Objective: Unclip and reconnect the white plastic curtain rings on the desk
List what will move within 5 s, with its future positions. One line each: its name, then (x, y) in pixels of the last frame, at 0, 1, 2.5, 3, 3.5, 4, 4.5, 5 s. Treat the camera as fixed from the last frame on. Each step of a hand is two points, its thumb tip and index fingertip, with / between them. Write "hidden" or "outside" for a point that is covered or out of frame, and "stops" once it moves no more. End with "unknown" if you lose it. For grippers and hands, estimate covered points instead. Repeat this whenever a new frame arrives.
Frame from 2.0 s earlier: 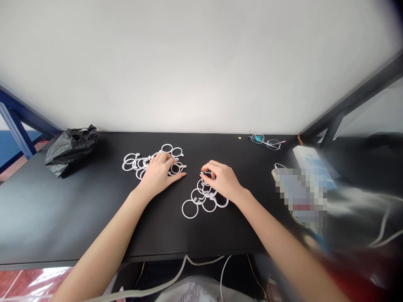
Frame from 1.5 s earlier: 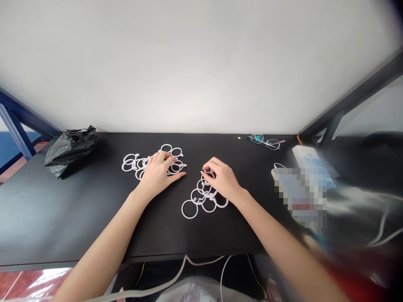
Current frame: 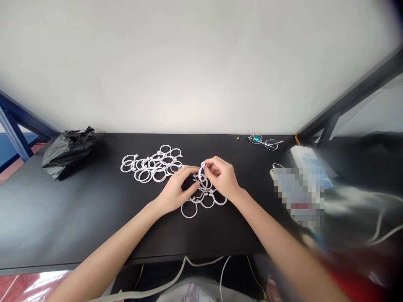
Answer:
white plastic curtain ring: (202, 172) (204, 170) (212, 159) (210, 153) (203, 162) (193, 172) (192, 174) (190, 175)
white plastic curtain ring: (203, 183) (198, 175) (189, 172) (199, 176) stops
white plastic curtain ring: (207, 186) (199, 181) (191, 177) (199, 179) stops
left hand: (199, 182)/(204, 171) (196, 179)/(195, 173) (193, 172)/(194, 173) (198, 183)/(200, 181) (198, 180)/(200, 170) (196, 177)/(192, 166) (197, 177)/(196, 173) (196, 177)/(194, 175)
right hand: (206, 166)/(203, 167) (208, 164)/(206, 166) (217, 162)/(211, 160) (209, 161)/(211, 156) (206, 166)/(205, 162) (200, 174)/(203, 175) (203, 172)/(209, 183) (203, 173)/(209, 184)

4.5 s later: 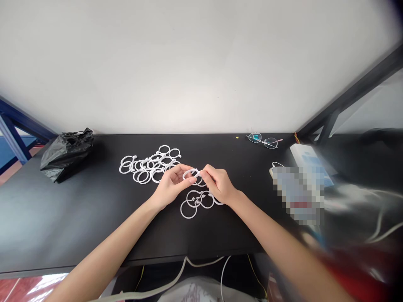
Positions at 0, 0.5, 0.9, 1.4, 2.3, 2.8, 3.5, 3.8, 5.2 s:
white plastic curtain ring: (190, 174) (188, 175) (179, 166) (176, 166) hidden hidden hidden hidden hidden
white plastic curtain ring: (195, 178) (195, 178) (195, 178) (196, 176) (198, 176) (194, 169) stops
white plastic curtain ring: (201, 180) (201, 180) (201, 180) (201, 180) (201, 180) (196, 173) (195, 177) (194, 179) (192, 176)
left hand: (196, 177)/(194, 173) (195, 177)/(193, 175) (186, 171)/(180, 162) (180, 170)/(177, 161) (186, 172)/(189, 169) (186, 171)/(189, 171) (187, 174)/(190, 173) (188, 175)/(192, 174) (196, 181)/(200, 174)
right hand: (202, 172)/(208, 183) (201, 173)/(207, 184) (196, 178)/(201, 178) (196, 182)/(197, 181) (205, 172)/(203, 173) (205, 174)/(201, 172) (203, 178)/(202, 178) (203, 177)/(202, 177) (198, 170)/(203, 180)

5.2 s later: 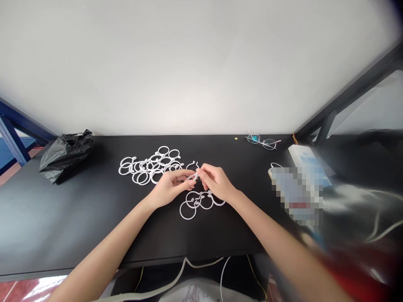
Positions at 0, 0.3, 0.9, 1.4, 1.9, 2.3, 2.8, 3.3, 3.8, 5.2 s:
white plastic curtain ring: (191, 177) (194, 178) (180, 171) (175, 169) hidden hidden hidden hidden hidden hidden
white plastic curtain ring: (187, 211) (187, 211) (187, 211) (187, 211) (187, 211) (187, 209) (191, 195) stops
white plastic curtain ring: (193, 200) (193, 200) (193, 200) (193, 200) (193, 200) (194, 198) (200, 186) (200, 184) (200, 182) (192, 178)
white plastic curtain ring: (206, 201) (206, 201) (206, 201) (206, 201) (206, 201) (207, 198) (208, 195) stops
left hand: (195, 182)/(199, 175) (196, 182)/(203, 176) (189, 175)/(187, 166) (180, 173)/(183, 167) (184, 176)/(184, 168) (183, 174)/(184, 168) (182, 171)/(183, 166) (183, 171)/(186, 168) (184, 172)/(187, 170) (192, 177)/(189, 184)
right hand: (197, 171)/(202, 181) (198, 169)/(205, 180) (199, 169)/(204, 180) (198, 175)/(196, 175) (185, 202)/(186, 187) (184, 209)/(184, 198) (190, 193)/(191, 185) (193, 191)/(196, 185) (194, 186)/(201, 191) (195, 174)/(194, 173)

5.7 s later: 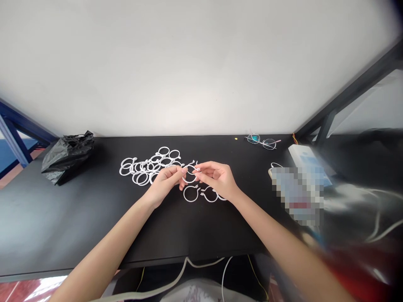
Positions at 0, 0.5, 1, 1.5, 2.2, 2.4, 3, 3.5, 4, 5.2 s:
white plastic curtain ring: (190, 174) (190, 178) (190, 179) (190, 179) (190, 180) (190, 180) (190, 180) (192, 179) (192, 181) (177, 172)
left hand: (188, 169)/(185, 180) (193, 179)/(197, 176) (195, 182)/(199, 178) (195, 181)/(198, 181) (195, 180)/(198, 181) (195, 181)/(198, 180) (195, 180)/(197, 183) (194, 181)/(199, 183) (196, 183)/(203, 180) (183, 175)/(182, 163)
right hand: (196, 177)/(195, 170) (197, 175)/(198, 175) (198, 174)/(198, 176) (197, 174)/(199, 177) (197, 173)/(199, 177) (198, 173)/(199, 175) (196, 174)/(199, 178) (200, 171)/(203, 182) (200, 172)/(204, 182) (194, 186)/(195, 188)

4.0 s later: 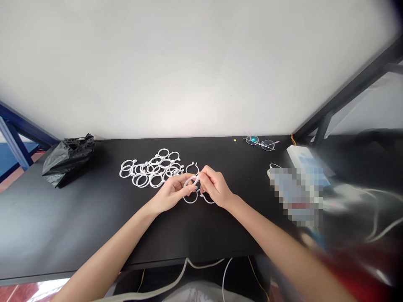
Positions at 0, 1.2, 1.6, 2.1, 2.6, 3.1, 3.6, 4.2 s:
white plastic curtain ring: (190, 195) (191, 194) (187, 189) (190, 183) (190, 184) (191, 176) (187, 169) (189, 171)
white plastic curtain ring: (191, 183) (177, 174) hidden hidden hidden hidden hidden hidden
left hand: (195, 185)/(202, 182) (182, 176)/(182, 165) (183, 176)/(182, 164) (190, 181)/(194, 173) (194, 182)/(197, 176) (196, 185)/(197, 168) (188, 172)/(196, 173) (189, 173)/(186, 163)
right hand: (199, 174)/(204, 184) (193, 188)/(195, 189) (193, 184)/(195, 189) (195, 177)/(192, 180) (196, 177)/(193, 181) (198, 174)/(195, 176) (197, 175)/(195, 171) (197, 176)/(193, 175)

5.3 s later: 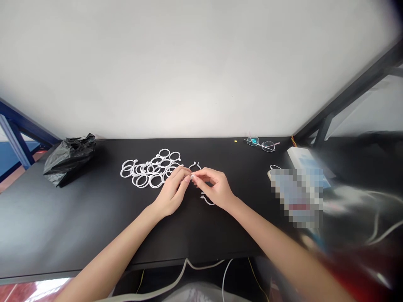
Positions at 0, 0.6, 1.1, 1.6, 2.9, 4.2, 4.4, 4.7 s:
white plastic curtain ring: (195, 169) (195, 169) (195, 169) (195, 170) (200, 176) (203, 179) (198, 173) (185, 166)
white plastic curtain ring: (188, 176) (186, 185) (184, 178) (183, 176) hidden hidden hidden hidden
left hand: (189, 177)/(193, 181) (187, 180)/(187, 193) (183, 175)/(184, 184) (184, 175)/(175, 170) (193, 183)/(194, 171) (193, 186)/(196, 188) (189, 180)/(190, 182) (181, 172)/(180, 175)
right hand: (194, 179)/(191, 178) (192, 185)/(202, 194) (195, 179)/(202, 189) (199, 180)/(196, 178) (202, 165)/(197, 177) (198, 169)/(196, 174) (200, 167)/(201, 169) (196, 189)/(206, 194)

